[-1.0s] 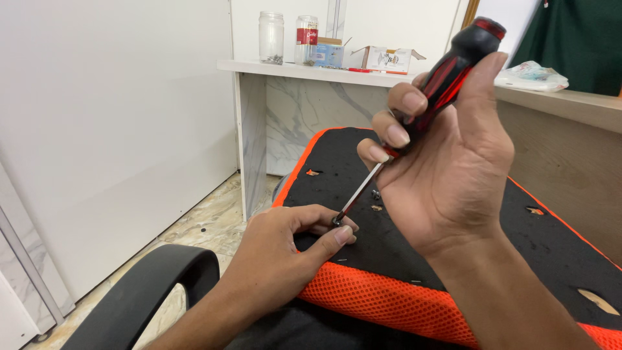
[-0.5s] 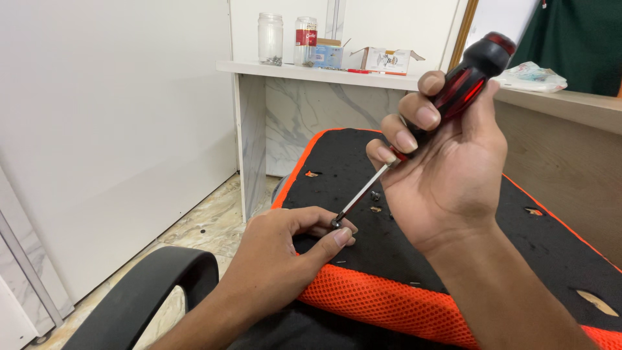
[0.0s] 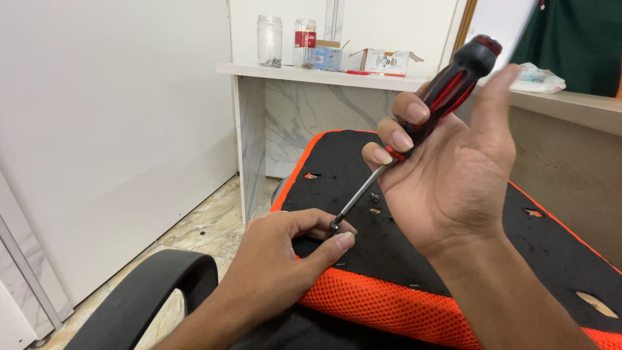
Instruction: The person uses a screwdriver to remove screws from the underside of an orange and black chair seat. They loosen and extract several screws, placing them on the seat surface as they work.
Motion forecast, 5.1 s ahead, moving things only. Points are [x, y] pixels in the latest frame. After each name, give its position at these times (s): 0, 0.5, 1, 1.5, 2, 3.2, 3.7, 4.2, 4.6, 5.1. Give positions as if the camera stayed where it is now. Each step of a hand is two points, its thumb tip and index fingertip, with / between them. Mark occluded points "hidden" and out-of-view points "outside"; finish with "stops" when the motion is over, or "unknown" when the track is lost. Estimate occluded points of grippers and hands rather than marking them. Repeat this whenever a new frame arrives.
red and black screwdriver: hidden hidden [459, 178] [452, 184] [454, 187] [388, 182] stops
orange and black chair seat: [418, 240] [418, 240] [418, 240] [418, 240] [418, 240] [418, 240] [417, 234] [411, 220] [399, 222] [393, 220]
long black screw: [334, 227] [333, 225] [338, 229] [331, 207] [360, 176] stops
left hand: [345, 239]/[345, 231] [337, 236]/[340, 234] [351, 238]/[333, 231] [333, 217]/[337, 211] [358, 187]/[357, 177] [354, 169]/[351, 167] [349, 175]/[318, 168] [341, 169]/[309, 151] [328, 174]/[301, 156] [322, 171]/[302, 162]
right hand: [509, 81]/[433, 99] [508, 84]/[435, 96] [485, 139]/[461, 147] [477, 152]/[458, 162] [468, 150]/[457, 164] [413, 164]/[432, 156] [500, 189]/[543, 194] [512, 195]/[526, 233] [522, 209]/[537, 234] [459, 194]/[481, 188]

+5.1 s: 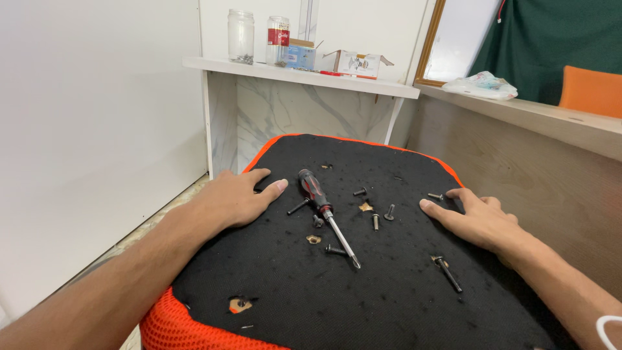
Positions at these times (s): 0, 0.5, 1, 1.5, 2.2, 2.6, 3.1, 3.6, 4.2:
red and black screwdriver: [326, 211] [326, 211] [326, 211] [326, 211] [321, 222] [358, 190] [395, 174] [410, 167] [477, 173]
short silver screw: [434, 196] [420, 195] [423, 179] [346, 155] [304, 149] [298, 145] [341, 163] [354, 175] [365, 154]
short black screw: [334, 251] [334, 251] [334, 251] [334, 251] [334, 251] [384, 242] [422, 277] stops
left hand: [284, 182]/[265, 171] [288, 210]/[320, 192] [311, 188]/[311, 183] [364, 158]/[359, 148] [301, 149]/[302, 145] [298, 147]/[292, 143] [345, 168]/[345, 160] [357, 182]/[357, 173] [370, 160]/[366, 156]
right hand: [426, 206]/[449, 198] [425, 198]/[420, 195] [426, 182]/[431, 183] [354, 159]/[359, 155] [303, 206]/[322, 185] [349, 166]/[345, 169] [412, 154]/[399, 154] [427, 155]/[416, 152] [488, 163]/[500, 169]

